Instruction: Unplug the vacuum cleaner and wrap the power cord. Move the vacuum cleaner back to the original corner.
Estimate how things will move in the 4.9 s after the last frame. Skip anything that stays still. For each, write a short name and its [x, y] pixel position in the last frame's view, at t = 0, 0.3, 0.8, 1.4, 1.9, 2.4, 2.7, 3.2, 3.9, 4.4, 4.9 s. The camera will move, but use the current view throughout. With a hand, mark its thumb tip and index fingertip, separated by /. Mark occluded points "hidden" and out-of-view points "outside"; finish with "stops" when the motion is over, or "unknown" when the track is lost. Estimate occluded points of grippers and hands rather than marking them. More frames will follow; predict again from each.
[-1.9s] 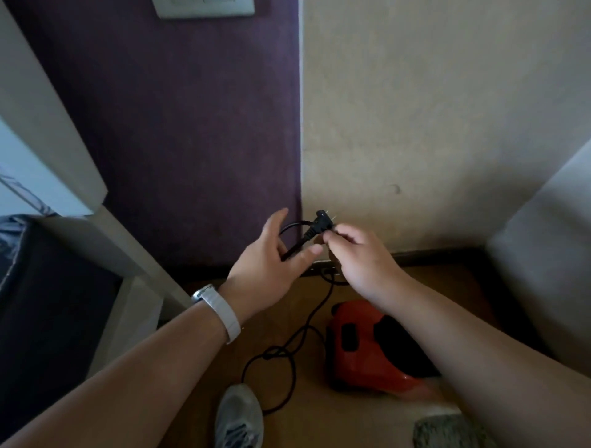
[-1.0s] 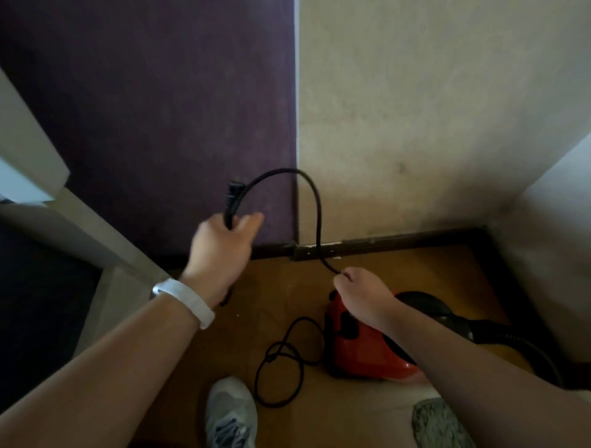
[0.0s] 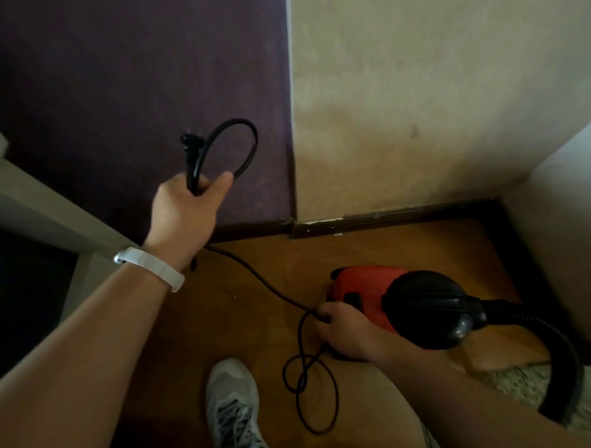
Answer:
red and black canister vacuum cleaner: [402, 309] [402, 309] [402, 309] [402, 309] [402, 309] [402, 309] [402, 309] [412, 316] [408, 328] stops
black power cord with plug: [235, 231] [302, 261] [311, 261] [295, 254] [304, 239] [323, 245] [348, 254] [473, 267] [473, 303] [472, 296] [470, 291]
black ribbed vacuum hose with floor nozzle: [563, 360] [563, 360] [563, 360] [563, 360] [563, 360] [563, 360] [563, 360] [563, 360] [546, 443] outside outside
left hand: [229, 171]/[216, 200] [292, 253]/[271, 259] [342, 281]/[327, 230] [307, 244]/[301, 263] [316, 214]/[319, 248] [347, 266]/[354, 254] [364, 290]/[372, 255] [461, 303]/[449, 272] [444, 314]/[445, 299] [444, 312]/[438, 293] [439, 307]/[432, 286]
right hand: [311, 320]/[313, 332] [340, 268]/[340, 272] [340, 218]/[340, 225] [327, 243]/[325, 241] [323, 220]/[339, 246] [321, 214]/[343, 222] [346, 225]/[359, 231] [530, 271]/[534, 273] [525, 375]/[551, 370] outside outside

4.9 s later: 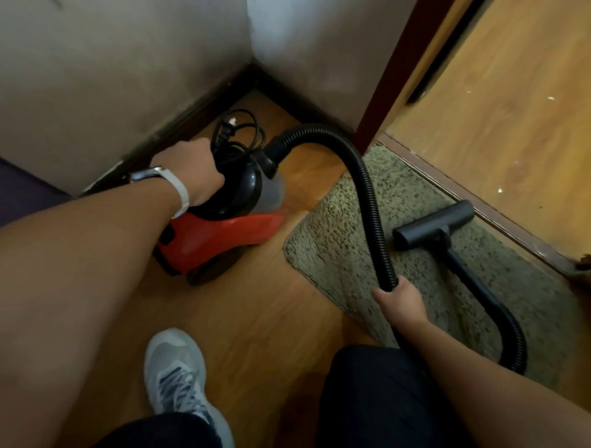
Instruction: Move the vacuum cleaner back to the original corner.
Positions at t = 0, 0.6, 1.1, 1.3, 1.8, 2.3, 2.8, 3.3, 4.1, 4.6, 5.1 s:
red and black canister vacuum cleaner: [224, 212] [219, 194] hidden hidden hidden hidden hidden hidden hidden hidden hidden
black power cord with plug: [233, 143] [214, 95] hidden hidden hidden hidden hidden hidden hidden hidden hidden
black ribbed vacuum hose with floor nozzle: [386, 272] [507, 186] hidden hidden hidden hidden hidden hidden hidden hidden hidden
left hand: [219, 173]/[206, 161] [207, 150]/[193, 139] unknown
right hand: [374, 291]/[384, 286] [451, 250]/[466, 237] unknown

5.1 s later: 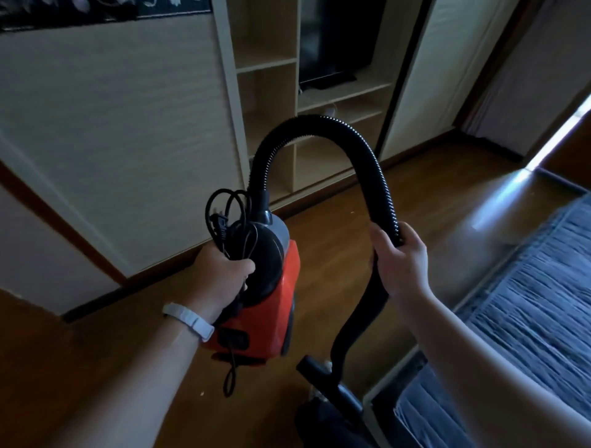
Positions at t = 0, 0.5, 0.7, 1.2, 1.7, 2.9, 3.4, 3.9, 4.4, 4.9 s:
red and black canister vacuum cleaner: [259, 291] [310, 178] [321, 156] [332, 118] [366, 106] [451, 75] [485, 71] [536, 66] [562, 59] outside
black power cord with plug: [229, 226] [290, 133] [304, 113] [331, 85] [370, 79] [460, 56] [496, 54] [546, 48] [578, 44] outside
black ribbed vacuum hose with floor nozzle: [388, 231] [404, 137] [411, 117] [418, 83] [442, 86] [524, 59] [554, 60] outside outside outside
left hand: [244, 267]/[239, 265] [300, 163]/[297, 161] [312, 141]/[308, 141] [331, 107]/[328, 109] [366, 98]/[367, 95] [453, 70]/[455, 68] [487, 66]/[490, 64] [538, 61]/[540, 59] [568, 55]/[572, 53] outside
right hand: [372, 225]/[378, 238] [394, 134]/[395, 142] [401, 113]/[403, 119] [410, 80]/[411, 86] [437, 83]/[436, 88] [518, 57]/[517, 63] [550, 58]/[547, 64] outside outside outside

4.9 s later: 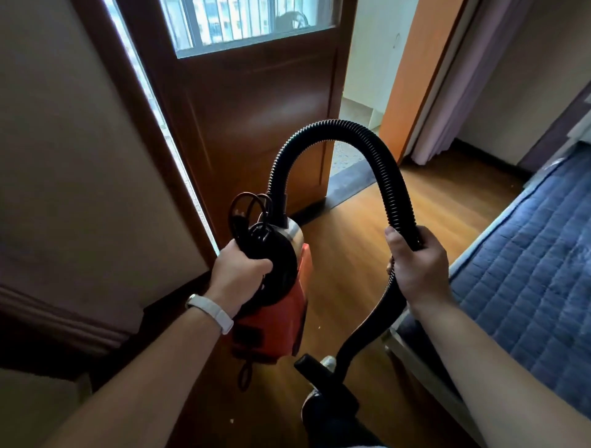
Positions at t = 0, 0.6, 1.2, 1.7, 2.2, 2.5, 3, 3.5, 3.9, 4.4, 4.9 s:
red and black canister vacuum cleaner: [272, 291] [328, 180] [358, 127] [377, 97] [414, 87] [434, 76] [452, 70] [475, 61] [501, 65] [527, 63] [526, 74]
black power cord with plug: [248, 226] [317, 136] [357, 97] [384, 71] [423, 65] [440, 54] [459, 53] [485, 47] [508, 51] [531, 49] [529, 68]
black ribbed vacuum hose with floor nozzle: [406, 233] [424, 142] [441, 103] [454, 81] [487, 74] [502, 62] [517, 52] [541, 42] [565, 52] [590, 52] [588, 60]
left hand: [267, 267]/[263, 250] [327, 163]/[324, 157] [359, 116]/[359, 112] [382, 88]/[382, 84] [418, 80]/[419, 78] [437, 69]/[437, 66] [456, 64]/[456, 61] [480, 56]/[480, 54] [504, 60]/[504, 58] [529, 59]/[529, 55] [531, 72]/[528, 74]
right hand: [388, 227]/[393, 239] [413, 138]/[415, 148] [434, 98]/[434, 107] [447, 78]/[447, 86] [481, 72]/[480, 79] [497, 60]/[495, 67] [512, 50]/[510, 58] [536, 41]/[534, 45] [561, 51]/[559, 55] [585, 52]/[583, 54] [581, 60]/[581, 63]

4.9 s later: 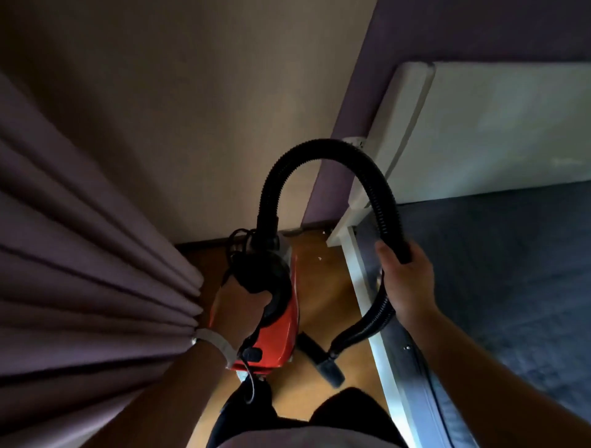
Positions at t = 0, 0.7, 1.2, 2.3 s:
red and black canister vacuum cleaner: [261, 305] [290, 253] [299, 254] [305, 265]
black power cord with plug: [243, 260] [278, 231] [293, 243] [299, 251]
black ribbed vacuum hose with floor nozzle: [393, 240] [357, 213] [357, 221] [348, 242]
left hand: [269, 294]/[258, 277] [292, 252]/[291, 242] [302, 259]/[300, 253] [313, 261]/[301, 254]
right hand: [376, 242]/[380, 248] [348, 215]/[349, 221] [348, 219]/[351, 223] [339, 242]/[344, 243]

